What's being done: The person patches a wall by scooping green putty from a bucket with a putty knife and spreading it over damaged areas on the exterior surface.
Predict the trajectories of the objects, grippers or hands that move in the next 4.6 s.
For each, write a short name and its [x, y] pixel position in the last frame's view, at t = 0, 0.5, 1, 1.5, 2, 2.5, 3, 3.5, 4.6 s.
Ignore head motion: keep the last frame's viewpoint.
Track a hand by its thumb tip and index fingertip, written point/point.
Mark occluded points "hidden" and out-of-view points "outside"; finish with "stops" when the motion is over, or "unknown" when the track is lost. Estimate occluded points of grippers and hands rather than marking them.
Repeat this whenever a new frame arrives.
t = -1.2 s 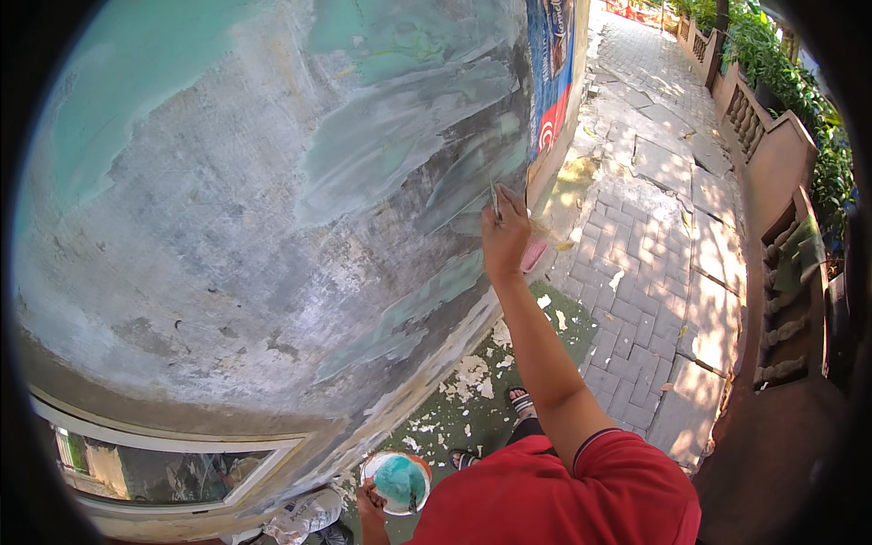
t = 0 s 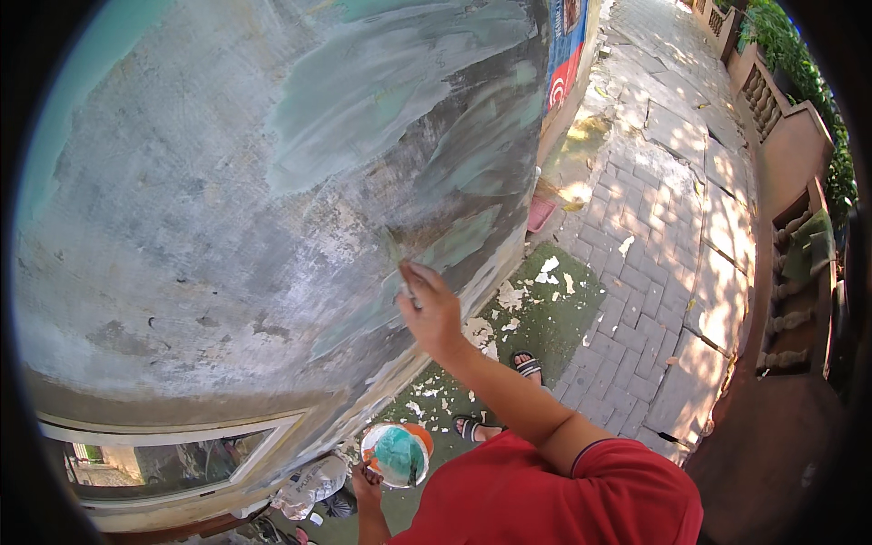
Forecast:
bucket of green putty: [396, 455] [387, 471] [377, 482] [382, 455] [347, 450] [331, 489] [326, 495] [324, 485] [339, 460]
putty knife: [406, 279] [462, 202] [513, 167] [412, 347] [381, 446] hidden hidden hidden [389, 354]
left hand: [361, 463]/[369, 463] [355, 474]/[364, 473] [349, 483]/[358, 482] [352, 457]/[360, 458] [328, 446]/[341, 441] [297, 460]/[321, 462] [292, 467]/[319, 470] [287, 459]/[314, 462] [298, 459]/[316, 456]
right hand: [408, 284]/[412, 257] [458, 223]/[466, 203] [497, 187]/[505, 173] [418, 355]/[424, 350] [389, 452]/[392, 447] [351, 450]/[354, 447] [357, 441]/[358, 439] [353, 440]/[357, 432] [388, 359]/[392, 356]

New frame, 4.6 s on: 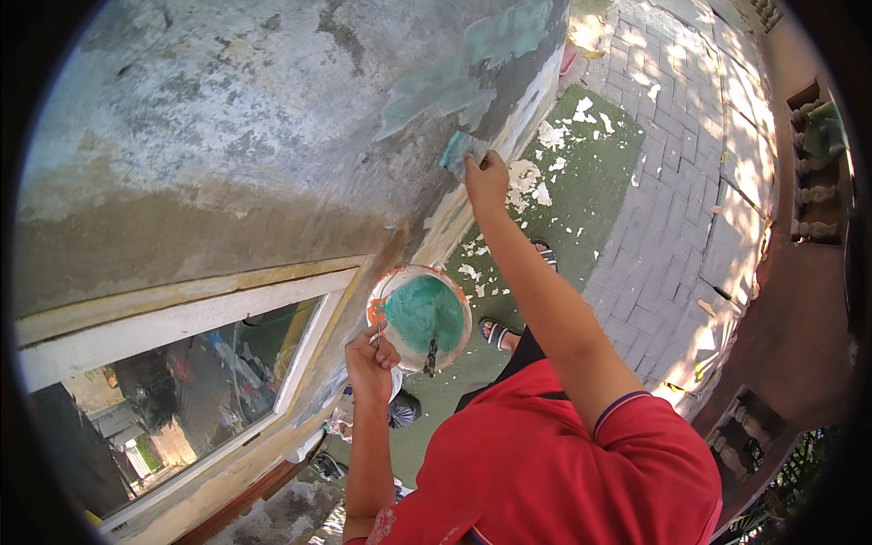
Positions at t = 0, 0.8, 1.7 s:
bucket of green putty: [420, 317] [410, 341] [418, 353]
putty knife: [465, 154] [411, 152] [438, 165]
left hand: [362, 332]/[385, 322] [357, 360]/[376, 355] [368, 370]/[387, 364]
right hand: [465, 159]/[469, 158] [409, 171]/[416, 165] [437, 186]/[449, 188]

